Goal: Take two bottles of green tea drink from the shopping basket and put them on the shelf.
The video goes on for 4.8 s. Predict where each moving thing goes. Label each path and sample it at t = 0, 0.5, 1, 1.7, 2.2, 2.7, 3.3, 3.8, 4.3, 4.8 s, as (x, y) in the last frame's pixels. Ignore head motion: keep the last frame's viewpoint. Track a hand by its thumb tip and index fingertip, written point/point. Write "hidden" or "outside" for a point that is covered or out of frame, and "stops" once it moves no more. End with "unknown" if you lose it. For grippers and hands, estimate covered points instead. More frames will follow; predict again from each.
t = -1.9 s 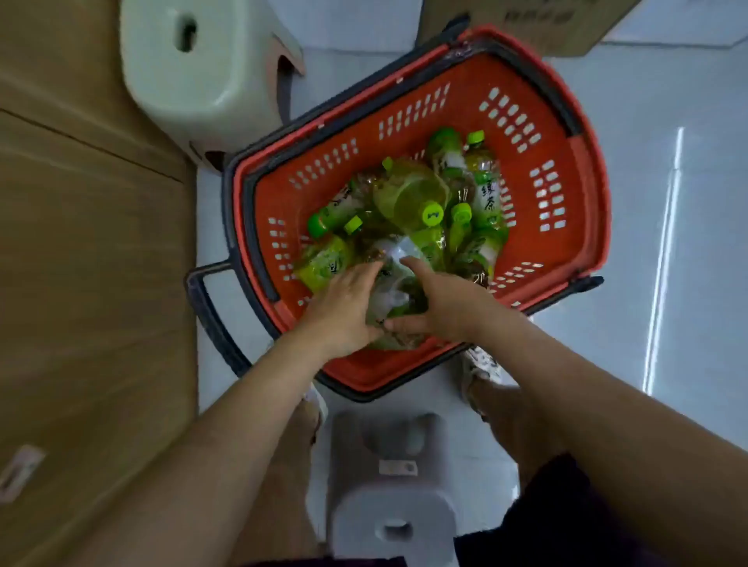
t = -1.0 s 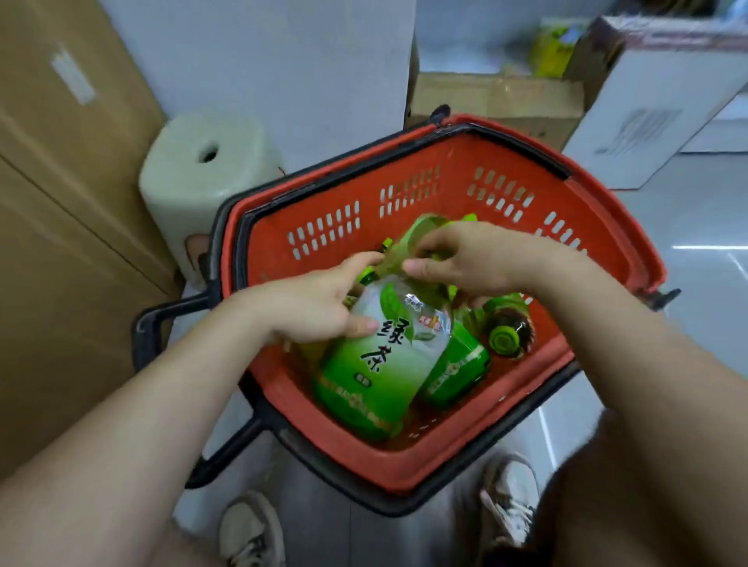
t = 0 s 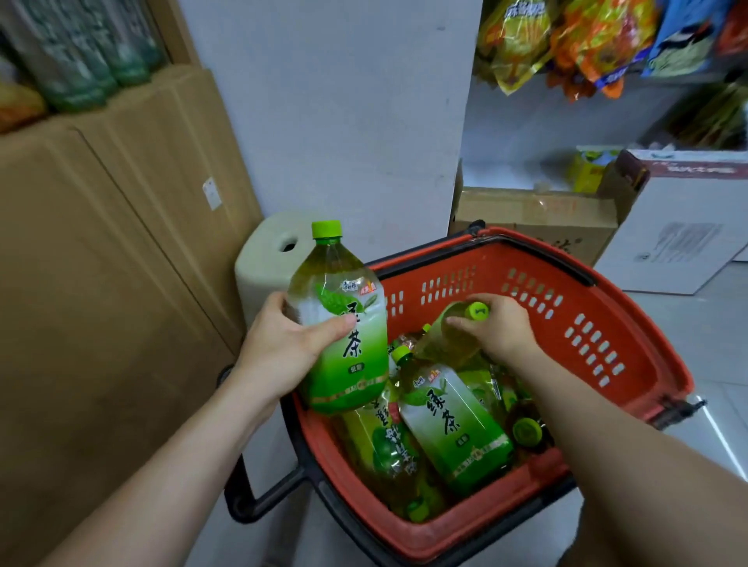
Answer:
large green tea bottle with white-green label: (339, 327) (80, 273) hidden hidden hidden hidden hidden hidden hidden hidden
large grape green tea bottle with pale green label: (450, 333) (338, 197) hidden hidden hidden hidden hidden hidden hidden hidden
small green tea bottle: (477, 329) (477, 329) (477, 329) (477, 329) (477, 329) (477, 329) (477, 329) (479, 325) (489, 309) (431, 293)
small green tea bottle: (528, 427) (528, 427) (528, 427) (528, 427) (528, 427) (528, 427) (528, 427) (586, 357) (551, 357) (534, 418)
left hand: (358, 319)/(320, 301) (55, 258)/(66, 220) unknown
right hand: (448, 317)/(465, 296) (410, 86)/(429, 56) unknown

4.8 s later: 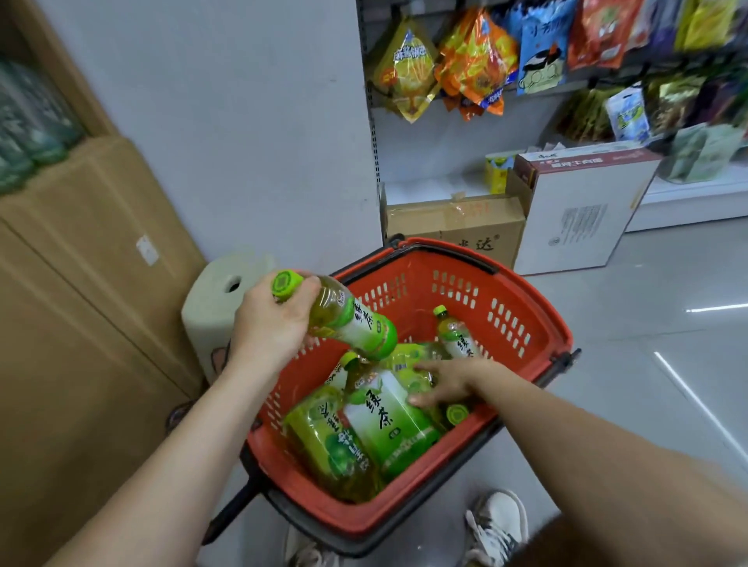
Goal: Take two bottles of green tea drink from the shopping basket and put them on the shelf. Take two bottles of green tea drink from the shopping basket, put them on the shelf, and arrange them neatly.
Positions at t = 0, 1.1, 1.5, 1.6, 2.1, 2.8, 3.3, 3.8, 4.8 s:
small green tea bottle: (341, 313) (307, 360) (227, 368) (162, 367) hidden hidden hidden hidden hidden
small green tea bottle: (450, 403) (374, 325) (310, 308) (274, 289) outside hidden hidden hidden hidden
large plum green tea bottle with yellow-green label: (331, 444) (331, 444) (331, 444) (331, 444) (331, 444) (331, 444) (331, 444) (331, 444) (325, 459)
left hand: (314, 279)/(319, 278) (336, 364)/(292, 313) (269, 341)/(220, 296) (203, 326)/(143, 281) unknown
right hand: (404, 403)/(413, 364) (362, 312)/(357, 289) (281, 215)/(330, 263) (232, 183)/(291, 244) unknown

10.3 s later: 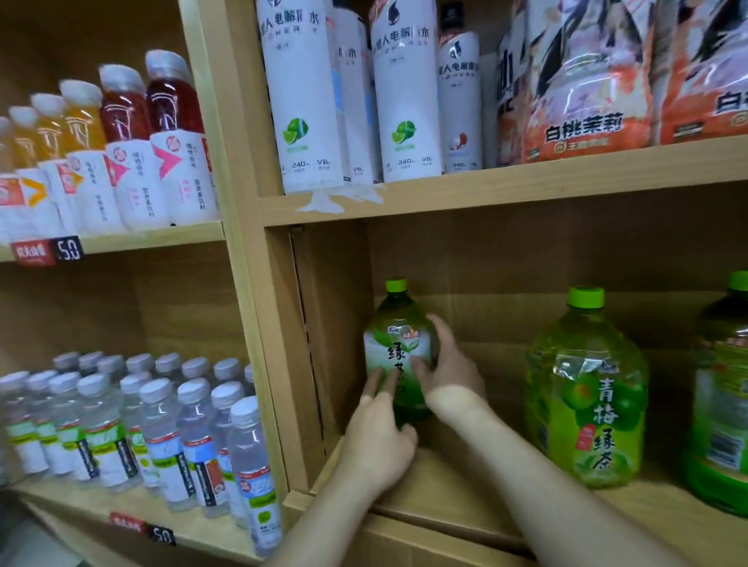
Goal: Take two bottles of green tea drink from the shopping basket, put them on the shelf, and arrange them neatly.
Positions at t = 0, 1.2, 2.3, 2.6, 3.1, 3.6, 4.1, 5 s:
large green tea bottle with white-green label: outside outside outside outside outside outside outside (512, 436)
small green tea bottle: outside outside outside outside (719, 390) (673, 361) stops
large plum green tea bottle with yellow-green label: (588, 395) (571, 388) (555, 363) stops
large green tea bottle with white-green label: (400, 351) (401, 326) stops
left hand: (409, 419)/(395, 359) (605, 422)/(521, 329) outside outside outside/(661, 365) outside outside (529, 551)/(490, 404)
right hand: (412, 354)/(427, 312) (626, 374)/(631, 320) outside outside outside outside outside (448, 451)/(541, 337)

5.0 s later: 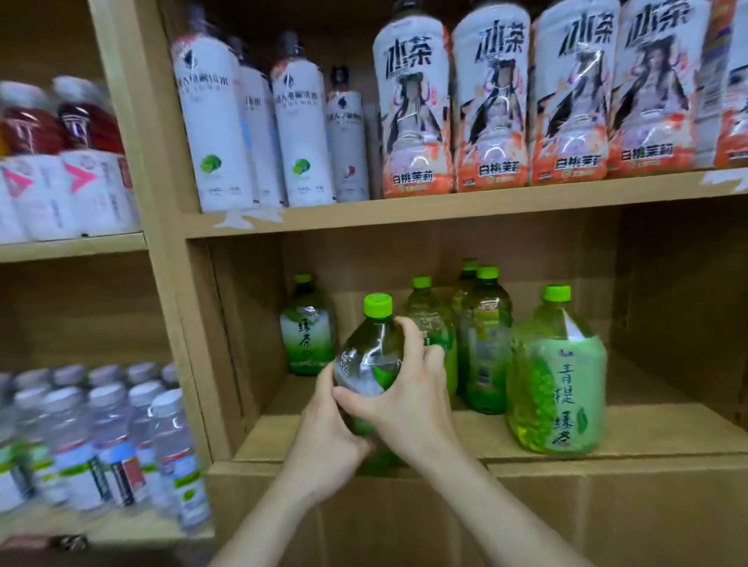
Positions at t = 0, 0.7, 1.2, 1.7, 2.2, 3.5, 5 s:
large green tea bottle with white-green label: (374, 380) (316, 355) (289, 343) stops
large grape green tea bottle with pale green label: (557, 376) (557, 376) (557, 376) (557, 376) (512, 382) (396, 357) (411, 347)
small green tea bottle: (466, 316) (466, 316) (466, 316) (466, 316) (466, 316) (466, 316) (559, 314)
small green tea bottle: (487, 341) (487, 341) (487, 341) (487, 341) (487, 341) (490, 341) (600, 309)
large plum green tea bottle with yellow-green label: (429, 327) (429, 327) (429, 327) (410, 338) (405, 329) (410, 311) (410, 311)
left hand: (386, 451)/(363, 363) (328, 385)/(318, 315) (316, 369)/(314, 305) (422, 354)/(383, 308) (412, 342)/(379, 308) (408, 367)/(362, 304) (577, 335)/(557, 317)
right hand: (332, 394)/(393, 314) (322, 368)/(336, 324) (374, 330)/(384, 292) (489, 330)/(522, 277) (475, 356)/(513, 300) (467, 347)/(489, 323) (591, 331)/(622, 304)

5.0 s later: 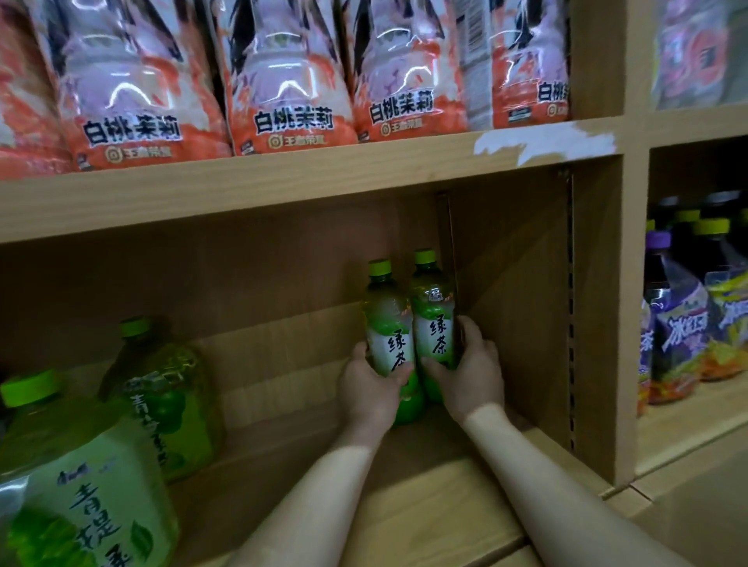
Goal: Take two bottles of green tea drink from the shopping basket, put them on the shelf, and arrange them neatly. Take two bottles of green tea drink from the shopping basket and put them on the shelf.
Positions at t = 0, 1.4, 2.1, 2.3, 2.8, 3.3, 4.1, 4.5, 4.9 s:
large grape green tea bottle with pale green label: (76, 497) (76, 497) (174, 477) (230, 427) (213, 390) (156, 427) (156, 427) hidden hidden
small green tea bottle: (392, 343) (366, 343) (366, 343) (366, 343) (366, 343) (366, 343) (366, 343) hidden hidden
small green tea bottle: (435, 327) (412, 330) (412, 330) (412, 330) (412, 330) (412, 330) (412, 330) hidden hidden
large plum green tea bottle with yellow-green label: (161, 400) (161, 400) (109, 421) (138, 415) (140, 406) (126, 415) (47, 555) hidden hidden
left hand: (413, 367)/(389, 346) (73, 498)/(2, 428) (157, 528)/(130, 438) (144, 478)/(85, 420) (174, 463)/(116, 401) (143, 500)/(109, 415) outside unknown
right hand: (427, 360)/(457, 317) (209, 471)/(258, 378) (138, 500)/(247, 367) (199, 449)/(282, 347) (198, 409)/(257, 338) (249, 463)/(251, 397) unknown

